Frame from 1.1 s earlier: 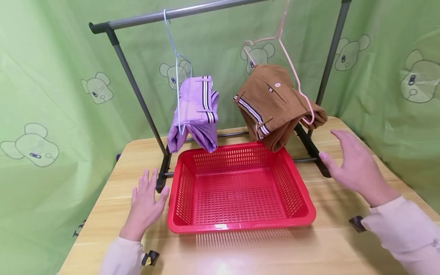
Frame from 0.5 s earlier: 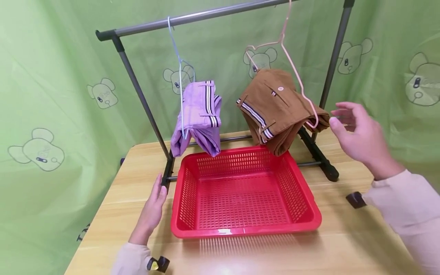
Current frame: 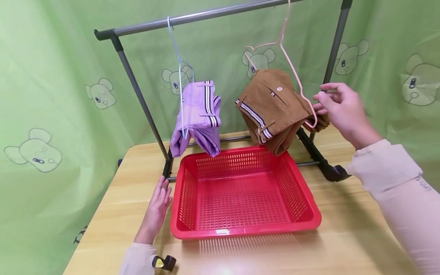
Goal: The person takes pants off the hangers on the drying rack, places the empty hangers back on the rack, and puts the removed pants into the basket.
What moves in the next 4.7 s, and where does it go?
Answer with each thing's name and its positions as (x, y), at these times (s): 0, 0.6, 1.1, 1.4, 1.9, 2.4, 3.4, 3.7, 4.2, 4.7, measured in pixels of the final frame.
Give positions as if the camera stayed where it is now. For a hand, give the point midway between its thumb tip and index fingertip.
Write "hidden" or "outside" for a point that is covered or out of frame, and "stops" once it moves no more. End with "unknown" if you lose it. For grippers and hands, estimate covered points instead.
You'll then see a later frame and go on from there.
pink wire hanger: (283, 63) (283, 63) (282, 64) (282, 64) (281, 63) (282, 63) (282, 60) (283, 59) (285, 58) (286, 55)
left hand: (175, 180) (187, 185) (190, 187) (190, 187) (189, 187) (191, 186) stops
right hand: (327, 91) (319, 88) (308, 91) (302, 93) (305, 91) (307, 89) (307, 84) (308, 83) (310, 82) (312, 80)

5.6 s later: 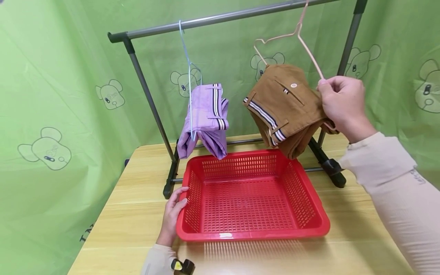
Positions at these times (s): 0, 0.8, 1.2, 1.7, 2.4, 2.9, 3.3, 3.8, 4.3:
brown folded pants: (287, 108) (289, 110) (289, 111) (289, 113) (287, 119) (284, 122) (284, 125) (284, 129) (284, 130)
pink wire hanger: (298, 58) (301, 60) (300, 61) (300, 62) (297, 68) (294, 71) (293, 73) (292, 77) (291, 78)
right hand: (325, 87) (330, 91) (330, 90) (331, 92) (329, 97) (327, 101) (327, 104) (325, 108) (324, 109)

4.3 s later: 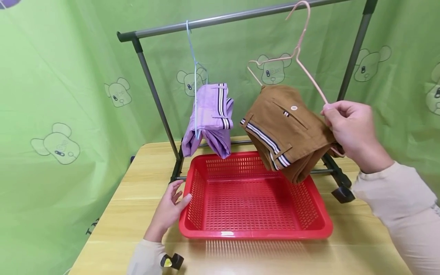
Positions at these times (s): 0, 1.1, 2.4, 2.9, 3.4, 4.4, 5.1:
pink wire hanger: (297, 79) (296, 82) (293, 85) (291, 86) (291, 86) (289, 88) (293, 88)
left hand: (198, 187) (236, 160) (264, 155) (268, 148) (273, 145) (277, 144) (282, 142)

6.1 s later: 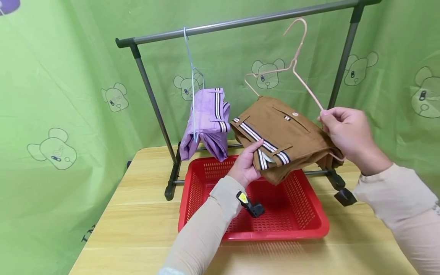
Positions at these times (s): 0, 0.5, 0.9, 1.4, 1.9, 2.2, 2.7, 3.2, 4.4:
brown folded pants: (284, 137) (284, 136) (281, 137) (278, 136) (277, 135) (277, 135) (277, 134) (276, 132) (274, 129)
pink wire hanger: (293, 91) (293, 92) (291, 97) (292, 92) (288, 94) (287, 98) stops
left hand: (278, 142) (277, 139) (276, 137) (274, 135) (272, 134) (272, 134) (272, 134) (273, 132) (270, 129)
right hand: (328, 117) (328, 118) (327, 120) (328, 121) (325, 129) (327, 132) (329, 132) stops

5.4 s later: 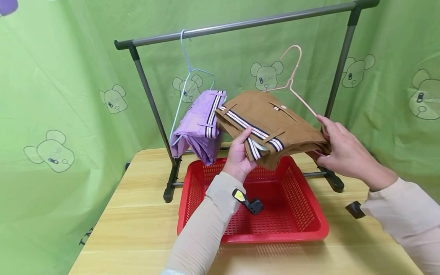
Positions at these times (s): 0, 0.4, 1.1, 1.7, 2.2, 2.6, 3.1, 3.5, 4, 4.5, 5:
brown folded pants: (270, 128) (270, 126) (271, 124) (269, 122) (268, 121) (267, 120) (266, 119) (266, 119) (264, 117) (265, 119) (269, 124)
pink wire hanger: (287, 103) (289, 102) (291, 100) (291, 100) (291, 101) (292, 100) (293, 99) (293, 100) (304, 100) (306, 97) (311, 92)
left hand: (265, 127) (265, 124) (266, 122) (265, 120) (262, 119) (261, 119) (260, 117) (259, 117) (256, 115) (256, 117) (260, 119)
right hand: (328, 137) (330, 137) (332, 135) (333, 135) (334, 135) (334, 134) (336, 133) (336, 135) (344, 134) (344, 138) (353, 119)

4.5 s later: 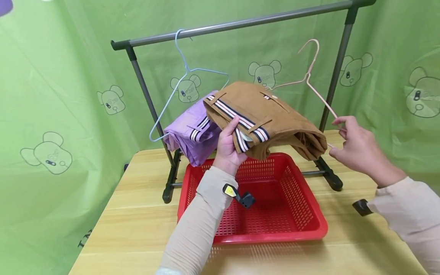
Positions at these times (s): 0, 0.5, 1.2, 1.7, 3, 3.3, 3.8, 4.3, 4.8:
brown folded pants: (263, 118) (267, 123) (272, 131) (277, 142) (273, 158) (272, 161) (274, 165) (272, 169) (265, 175)
pink wire hanger: (303, 96) (308, 91) (307, 88) (307, 87) (308, 89) (309, 89) (308, 91) (306, 93) (305, 93)
left hand: (253, 116) (258, 119) (261, 124) (264, 131) (258, 142) (257, 145) (258, 149) (256, 152) (250, 160)
right hand: (341, 136) (350, 117) (351, 114) (354, 111) (358, 113) (359, 113) (358, 114) (356, 114) (355, 113)

